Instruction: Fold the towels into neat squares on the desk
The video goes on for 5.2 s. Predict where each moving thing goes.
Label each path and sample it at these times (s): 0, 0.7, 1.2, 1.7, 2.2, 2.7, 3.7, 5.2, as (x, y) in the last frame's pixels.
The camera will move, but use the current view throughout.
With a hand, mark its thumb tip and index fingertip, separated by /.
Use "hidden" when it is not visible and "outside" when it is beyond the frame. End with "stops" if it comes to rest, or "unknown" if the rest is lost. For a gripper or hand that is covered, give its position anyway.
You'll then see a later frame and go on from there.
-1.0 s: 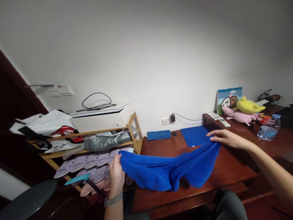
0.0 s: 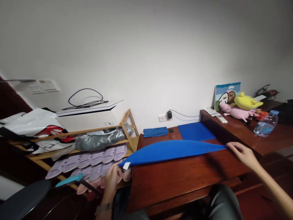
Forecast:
large blue towel: (173, 152) (177, 170) (179, 172) (177, 169) stops
right hand: (228, 146)/(227, 146) (228, 173)/(226, 174) (222, 171)/(220, 170) (186, 161)/(184, 155) (186, 162)/(184, 155) (157, 160)/(157, 154) (198, 149)/(199, 143) (156, 160)/(156, 153)

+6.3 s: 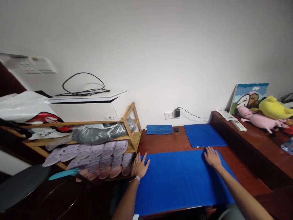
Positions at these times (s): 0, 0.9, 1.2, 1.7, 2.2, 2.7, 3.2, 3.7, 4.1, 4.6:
right hand: (204, 153)/(205, 148) (211, 156)/(213, 150) (212, 155)/(213, 149) (186, 167)/(186, 158) (177, 174)/(177, 163) (170, 178)/(171, 166) (200, 176)/(200, 166) (218, 167)/(218, 159) (176, 161)/(176, 153) (215, 156)/(217, 150)

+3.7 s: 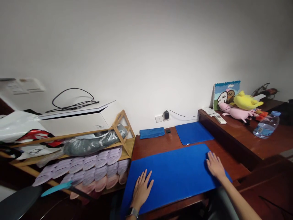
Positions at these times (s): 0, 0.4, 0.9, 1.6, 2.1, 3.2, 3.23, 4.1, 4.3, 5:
left hand: (151, 179)/(151, 170) (143, 167)/(141, 160) (143, 168)/(141, 161) (143, 168)/(141, 160) (143, 168)/(140, 160) stops
right hand: (206, 160)/(207, 153) (168, 160)/(168, 153) (204, 151)/(206, 145) (160, 161)/(160, 155) (199, 151)/(201, 145) (167, 158)/(166, 152) (162, 161)/(161, 154) (202, 150)/(204, 145) (201, 151)/(203, 145) (158, 163)/(157, 156)

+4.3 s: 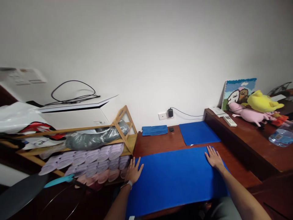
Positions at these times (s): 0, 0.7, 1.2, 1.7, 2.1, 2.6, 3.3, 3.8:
large blue towel: (176, 178) (176, 178) (176, 178) (176, 178) (176, 178) (176, 178) (177, 171) (176, 176)
right hand: (205, 153)/(208, 147) (159, 163)/(159, 154) (196, 154)/(197, 147) (207, 152)/(209, 146) (210, 151)/(209, 146) (212, 148)/(209, 144) (211, 146)/(209, 146) (210, 145)/(210, 146)

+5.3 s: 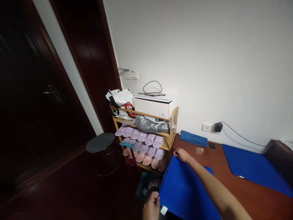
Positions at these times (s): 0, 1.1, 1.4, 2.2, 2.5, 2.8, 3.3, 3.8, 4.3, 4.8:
large blue towel: (188, 189) outside outside (211, 193) (214, 196) (212, 194) stops
left hand: (156, 197)/(160, 196) (217, 188)/(208, 182) (208, 177)/(199, 170) (177, 187)/(179, 184) (184, 201)/(185, 205) (205, 197)/(207, 186) (207, 200)/(209, 188) (224, 181)/(222, 173) (194, 166)/(191, 158) (227, 185)/(225, 175)
right hand: (176, 155)/(173, 155) outside outside (227, 202)/(224, 190) (229, 194)/(226, 181) (226, 197)/(227, 186) (226, 180)/(228, 174) (224, 180)/(226, 173) unknown

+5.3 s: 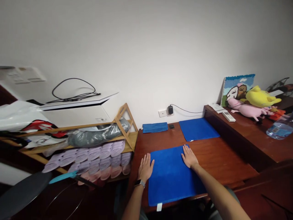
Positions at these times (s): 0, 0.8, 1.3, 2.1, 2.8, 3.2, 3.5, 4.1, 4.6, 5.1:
left hand: (153, 160)/(150, 154) (162, 178)/(159, 166) (167, 175)/(165, 164) (157, 177)/(153, 167) (163, 160)/(160, 153) (161, 161)/(158, 153) (163, 159)/(162, 151) (154, 156)/(153, 149) (168, 160)/(167, 151) (170, 153)/(167, 147)
right hand: (182, 153)/(183, 146) (181, 154)/(183, 146) (181, 171)/(182, 161) (183, 169)/(184, 159) (184, 170)/(185, 160) (178, 154)/(179, 147) (178, 152)/(179, 145) (178, 152)/(179, 145) (177, 155)/(179, 148) (178, 155)/(179, 148)

